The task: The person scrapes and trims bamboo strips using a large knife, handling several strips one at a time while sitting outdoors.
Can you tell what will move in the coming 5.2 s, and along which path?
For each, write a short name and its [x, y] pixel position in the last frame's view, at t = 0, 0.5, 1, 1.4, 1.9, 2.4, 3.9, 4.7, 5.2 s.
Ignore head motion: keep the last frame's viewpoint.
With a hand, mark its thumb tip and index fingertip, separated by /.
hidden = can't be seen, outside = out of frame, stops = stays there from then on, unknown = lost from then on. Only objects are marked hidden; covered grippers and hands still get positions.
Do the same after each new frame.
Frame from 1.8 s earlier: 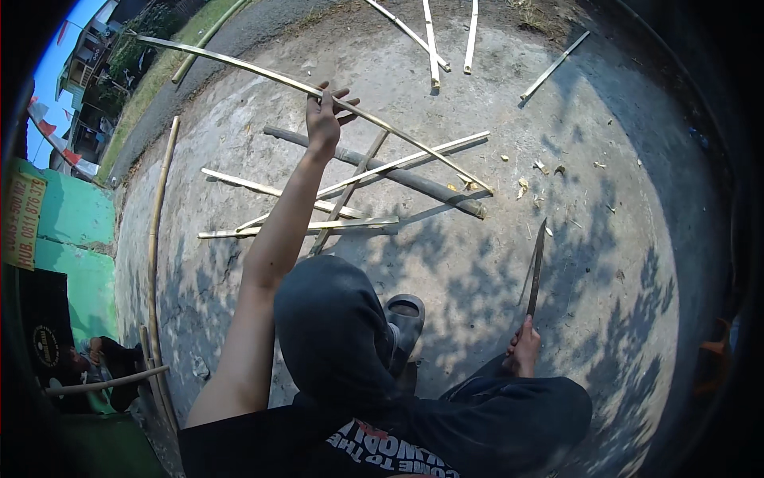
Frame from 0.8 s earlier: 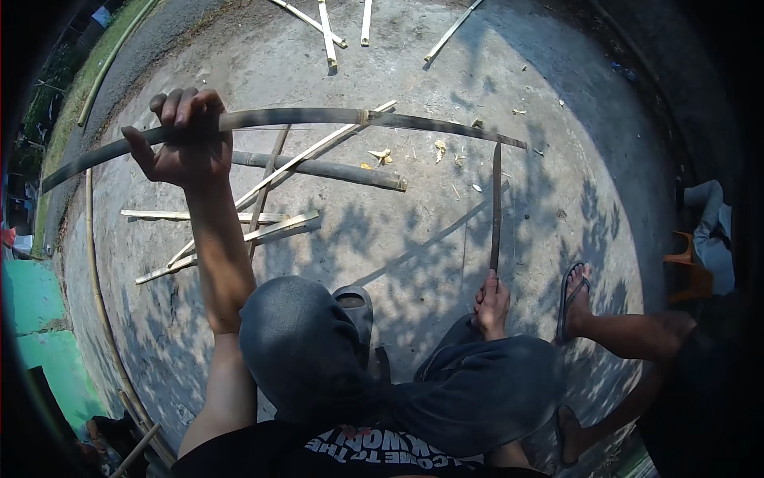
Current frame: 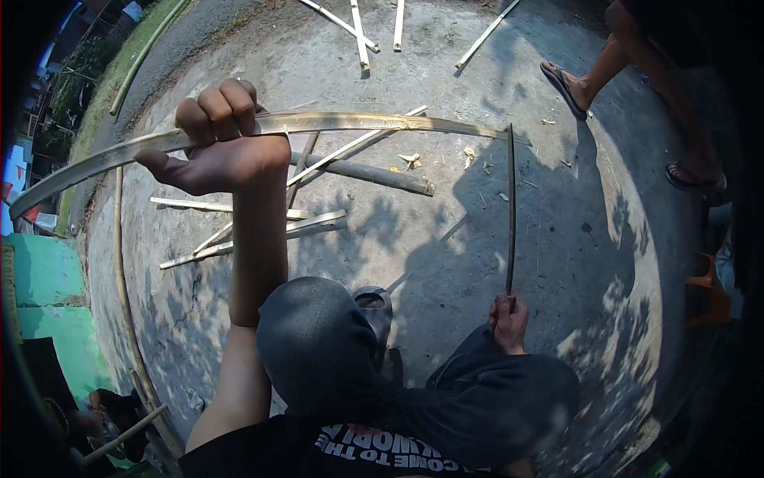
large knife: [511, 217] [438, 145] [463, 151] [544, 186] [545, 203] [560, 293] hidden [542, 349] [615, 253]
split bamboo strip: [316, 122] [354, 122] [350, 143] [328, 149] [313, 172] [322, 206] stops
split bamboo strip: [358, 30] [358, 30] [358, 30] [358, 30] [358, 30] [358, 30] [415, 115] [416, 116] [414, 47]
left hand: [138, 158]/[208, 136] [272, 99]/[310, 127] [297, 121]/[320, 146] [262, 134]/[282, 157] [193, 193]/[206, 209] [300, 165]/[302, 160] [424, 129]/[414, 110] [418, 105]/[414, 105] outside
right hand: [502, 291]/[497, 301] [473, 240]/[484, 245] [481, 233]/[494, 243] [530, 228]/[532, 243] [545, 243]/[544, 259] [555, 334]/[548, 347] [526, 357]/[527, 363] [523, 399]/[526, 403] [589, 321]/[579, 325]

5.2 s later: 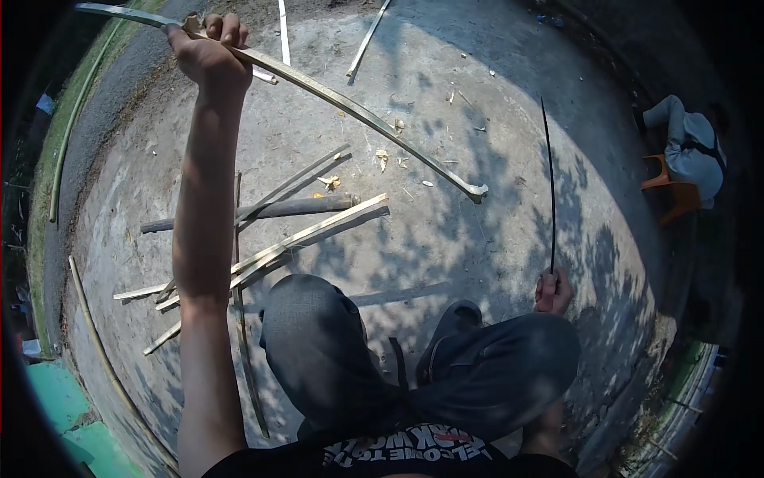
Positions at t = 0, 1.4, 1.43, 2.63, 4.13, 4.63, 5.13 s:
large knife: [553, 197] [504, 167] [522, 171] [500, 182] [425, 200] [410, 219] [422, 217]
split bamboo strip: [292, 78] [390, 117] [392, 120] [408, 111] [373, 122] [371, 128] [392, 154]
left hand: [164, 26]/[205, 12] [382, 15]/[387, 47] [385, 13]/[389, 47] [374, 11]/[394, 49] [330, 45]/[356, 80] [338, 51]/[355, 76] [387, 60]/[390, 90]
right hand: [549, 269]/[541, 274] [460, 224]/[444, 247] [471, 231]/[451, 250] [498, 229]/[498, 244] [432, 247]/[440, 253] [431, 257]/[429, 275] [440, 241]/[444, 265]

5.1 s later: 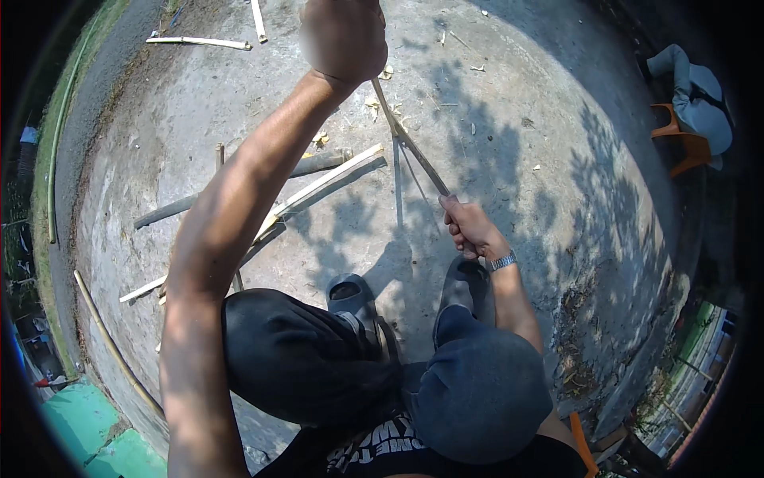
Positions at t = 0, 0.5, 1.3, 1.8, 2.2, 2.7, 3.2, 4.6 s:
large knife: [425, 165] [539, 80] [555, 71] [431, 130] [542, 90] [455, 92] [414, 143] [426, 151]
split bamboo strip: [377, 86] [366, 58] [325, 32] [347, 41] [346, 39] [351, 39] [354, 41] [371, 47]
left hand: outside/[365, 10] outside outside outside outside outside outside outside
right hand: [448, 190]/[455, 218] [502, 138]/[500, 159] [481, 106]/[471, 128] [436, 161]/[445, 169] [459, 143]/[468, 164] [472, 141]/[472, 163] [433, 174]/[436, 205] [433, 195]/[439, 201]

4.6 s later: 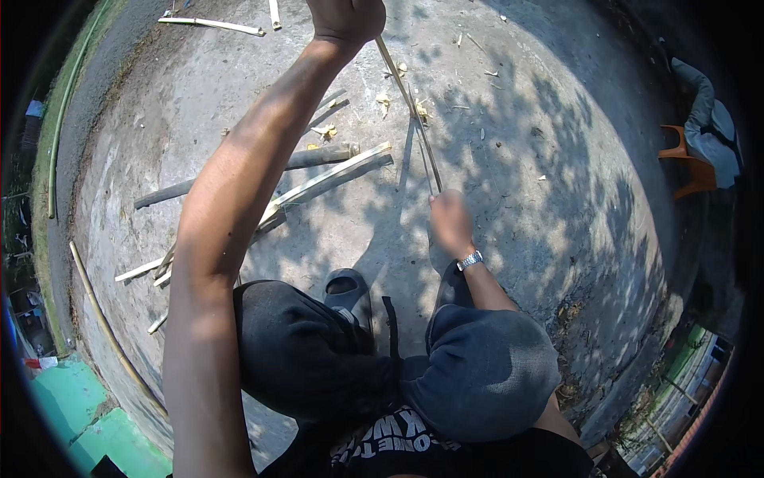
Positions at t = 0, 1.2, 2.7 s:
large knife: [427, 153] [544, 101] [480, 19]
split bamboo strip: [382, 48] [365, 38] outside
right hand: [431, 197]/[437, 203] [547, 148]/[508, 174] [459, 51]/[485, 62]

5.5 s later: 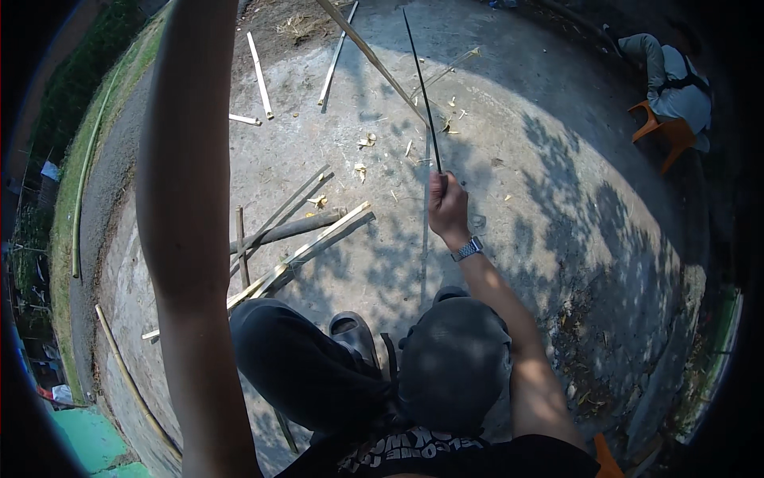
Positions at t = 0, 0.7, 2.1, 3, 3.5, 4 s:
large knife: [426, 105] [487, 214] hidden hidden hidden [511, 203]
split bamboo strip: [352, 33] [277, 221] [362, 228] stops
split bamboo strip: [241, 118] [241, 118] [258, 95] [363, 140] [362, 138] [377, 75]
split bamboo strip: [259, 74] [259, 74] [281, 90] [355, 130] stops
right hand: [431, 172]/[434, 182] [493, 250]/[486, 269] [522, 366]/[528, 374] [511, 381]/[517, 389] [507, 394]/[509, 402] [504, 271]/[505, 277]

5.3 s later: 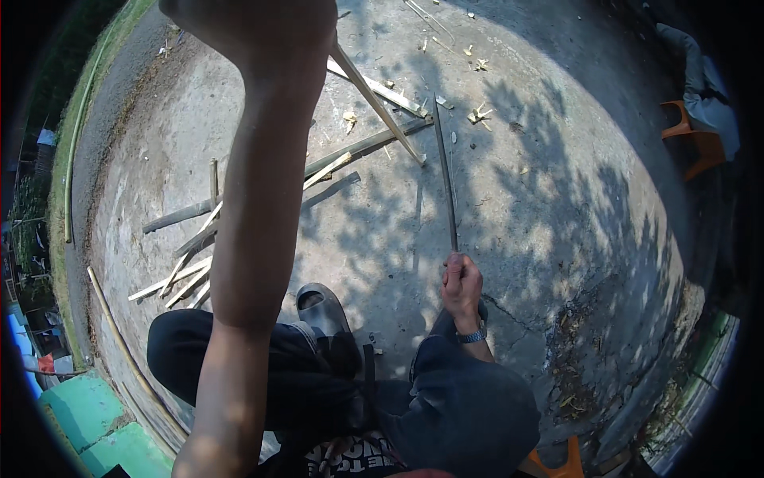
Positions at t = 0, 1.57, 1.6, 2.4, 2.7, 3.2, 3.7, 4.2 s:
large knife: [446, 185] [449, 220] [438, 220] [421, 205] [506, 153] [425, 201] [531, 147] [524, 160]
split bamboo strip: [344, 62] [380, 60] [352, 63] [308, 56] [287, 58] [232, 46] outside outside
right hand: [456, 252]/[448, 263] [452, 262]/[454, 279] [453, 258]/[451, 276] [439, 244]/[436, 264] [509, 203]/[485, 230] [442, 241]/[435, 264] [519, 229]/[500, 251] [534, 212]/[521, 243]

